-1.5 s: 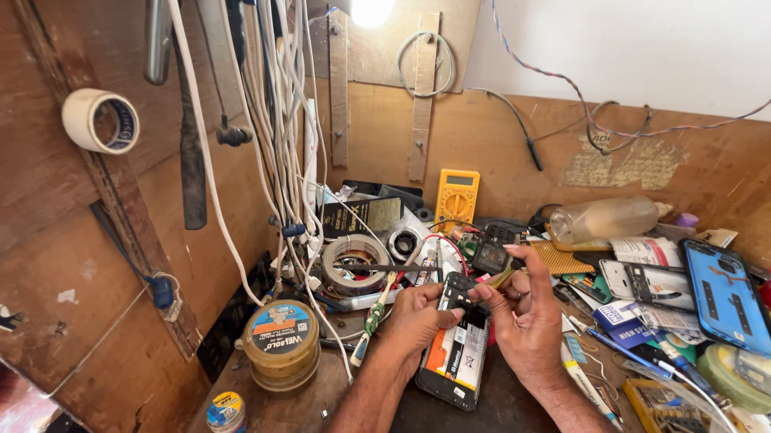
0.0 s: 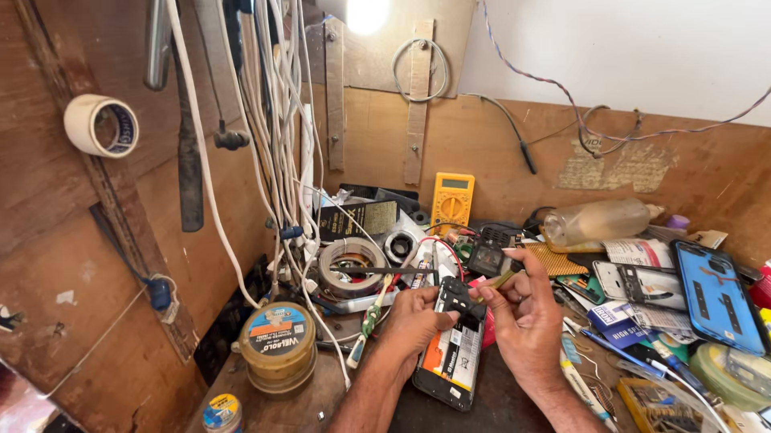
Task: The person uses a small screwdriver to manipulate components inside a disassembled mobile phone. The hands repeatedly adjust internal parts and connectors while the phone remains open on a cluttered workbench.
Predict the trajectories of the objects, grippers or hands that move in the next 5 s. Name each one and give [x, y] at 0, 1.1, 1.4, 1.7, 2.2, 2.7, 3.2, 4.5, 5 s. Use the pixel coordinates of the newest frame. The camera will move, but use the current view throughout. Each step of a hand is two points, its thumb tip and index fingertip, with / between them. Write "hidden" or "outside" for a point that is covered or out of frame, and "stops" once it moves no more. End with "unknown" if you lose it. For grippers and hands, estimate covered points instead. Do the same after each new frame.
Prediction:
small gold screwdriver: [494, 283] [494, 285] [500, 286] [507, 286] [486, 303] [481, 307] [483, 307] [495, 289] [493, 291]
left hand: [455, 319]/[466, 299] [455, 322]/[466, 303] [455, 322]/[465, 306] [455, 322]/[458, 308] [459, 324]/[470, 313] [459, 323]/[461, 308] [462, 325]/[470, 315] [456, 323]/[465, 313] [453, 322]/[462, 312]
right hand: [486, 290]/[507, 251] [479, 295]/[504, 254] [486, 299]/[514, 256] [496, 288]/[516, 273] [489, 303]/[512, 302] [495, 308]/[489, 300] [493, 313]/[490, 305] [489, 292]/[511, 255] [492, 281]/[511, 250]

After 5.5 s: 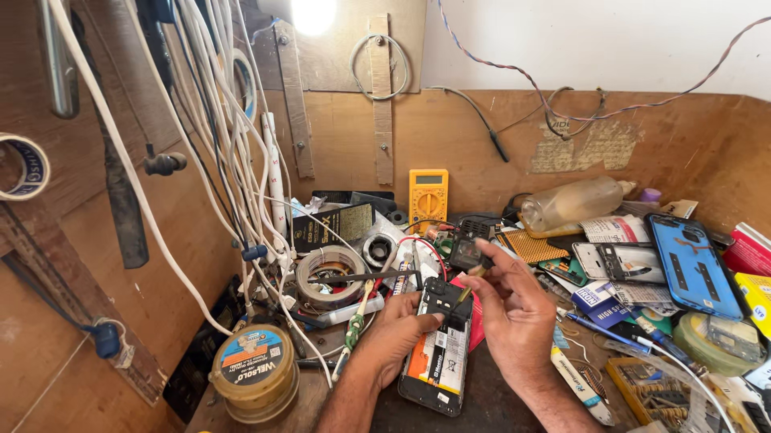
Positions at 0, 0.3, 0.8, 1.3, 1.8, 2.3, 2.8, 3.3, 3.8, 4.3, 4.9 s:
small gold screwdriver: [472, 278] [474, 277] [475, 275] [477, 279] [478, 274] [497, 273] [472, 274] [465, 276] [498, 268] [500, 278] [514, 270]
left hand: [441, 320]/[448, 306] [442, 321]/[448, 307] [442, 321]/[450, 308] [440, 321]/[444, 302] [440, 321]/[447, 308] [441, 319]/[448, 305] [441, 319]/[449, 304] [438, 321]/[441, 300] [441, 321]/[447, 307] [437, 319]/[444, 303] [436, 320]/[433, 291]
right hand: [472, 281]/[482, 243] [466, 276]/[481, 237] [478, 280]/[487, 240] [467, 282]/[483, 244] [474, 281]/[493, 234] [488, 282]/[522, 238] [462, 287]/[489, 240] [455, 287]/[479, 242] [484, 278]/[523, 229] [489, 288]/[521, 240] [504, 274]/[543, 233]

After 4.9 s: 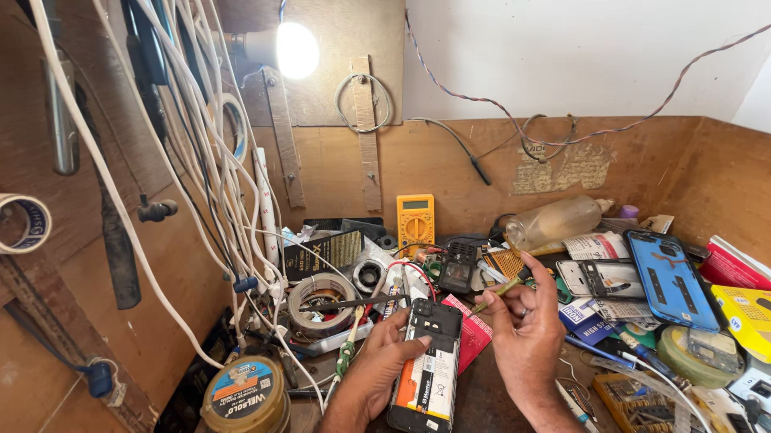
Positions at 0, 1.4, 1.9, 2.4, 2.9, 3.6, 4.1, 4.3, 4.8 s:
small gold screwdriver: [500, 291] [482, 287] [486, 296] [477, 302] [468, 303] [462, 302] [468, 297] [473, 296] [488, 297]
right hand: [491, 296]/[525, 254] [471, 293]/[501, 253] [474, 303]/[506, 262] [465, 312]/[495, 267] [455, 316]/[480, 271] [458, 308]/[468, 265] [462, 309]/[481, 263] [464, 303]/[490, 258] [483, 297]/[513, 257]

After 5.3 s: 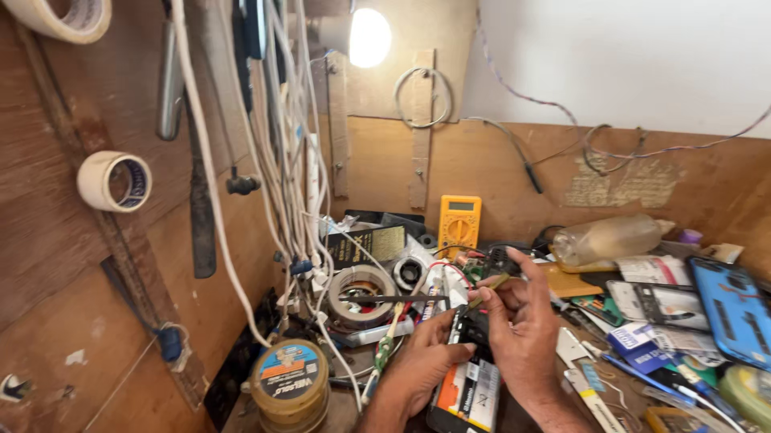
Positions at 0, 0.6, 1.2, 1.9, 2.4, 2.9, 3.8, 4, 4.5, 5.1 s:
opened black smartphone with exposed battery: [467, 373] [469, 379] [469, 380] [469, 384] [468, 384] [473, 379] [477, 383] [477, 381] [477, 379] [479, 387]
small gold screwdriver: [489, 290] [491, 290] [482, 289] [479, 295] [481, 290] [484, 292] [474, 305] [475, 307] stops
left hand: [473, 352]/[482, 318] [473, 351]/[469, 313] [472, 354]/[469, 316] [475, 356]/[480, 323] [477, 355]/[478, 318] [478, 354]/[488, 318] [478, 354]/[489, 326] [480, 355]/[491, 330] stops
right hand: [485, 293]/[510, 252] [487, 295]/[514, 256] [471, 299]/[500, 258] [474, 306]/[492, 259] [467, 297]/[492, 255] [483, 291]/[494, 257] [489, 303]/[494, 297] [502, 308]/[490, 303] [496, 312]/[499, 307] [495, 316]/[491, 312]

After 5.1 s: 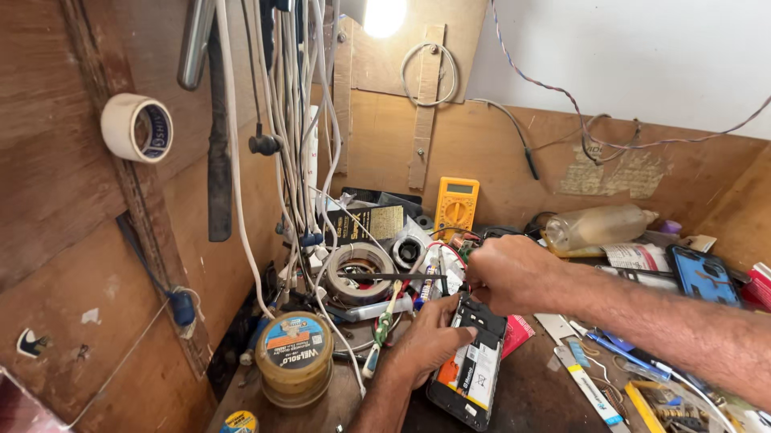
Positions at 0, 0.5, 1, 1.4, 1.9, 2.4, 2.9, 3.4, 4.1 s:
small gold screwdriver: [466, 290] [475, 278] [486, 264] [484, 267] [485, 272] [484, 274] [482, 281] stops
left hand: [474, 335]/[485, 312] [476, 335]/[488, 308] [472, 333]/[482, 305] [470, 335]/[480, 305] [471, 334]/[479, 304] [466, 334]/[467, 303] [470, 334]/[477, 307] [466, 332]/[458, 303] [469, 335]/[481, 307]
right hand: [489, 295]/[485, 291] [487, 302]/[491, 292] [470, 273]/[487, 240] [478, 272]/[492, 236] [489, 267]/[501, 235] [491, 273]/[504, 241] [479, 271]/[498, 240] [493, 271]/[505, 239] [485, 274]/[498, 244]

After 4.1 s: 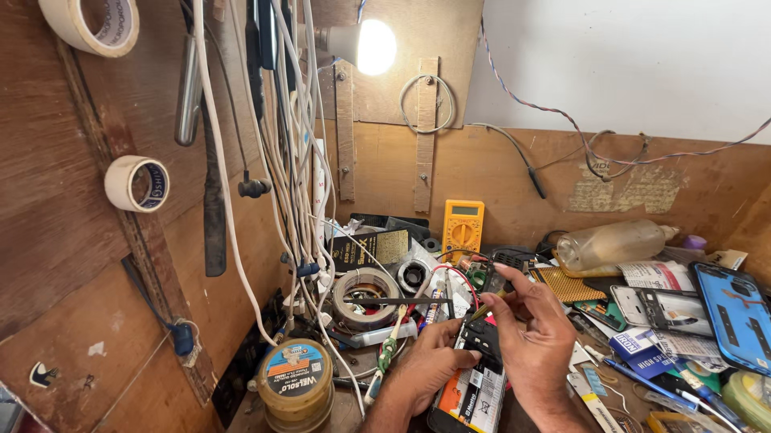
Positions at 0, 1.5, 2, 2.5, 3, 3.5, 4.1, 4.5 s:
small gold screwdriver: [484, 309] [487, 306] [492, 301] [487, 299] [518, 293] [551, 305] [503, 299] [506, 299]
left hand: [479, 361]/[491, 331] [479, 361]/[488, 332] [480, 362]/[485, 335] [470, 362]/[460, 327] [473, 362]/[473, 328] [472, 361]/[479, 331] [478, 360]/[479, 328] [481, 362]/[491, 329]
right hand: [489, 298]/[502, 267] [489, 296]/[506, 265] [496, 297]/[513, 262] [488, 300]/[508, 261] [509, 299]/[547, 261] [545, 306]/[588, 270] [499, 304]/[527, 264] [502, 303]/[532, 266]

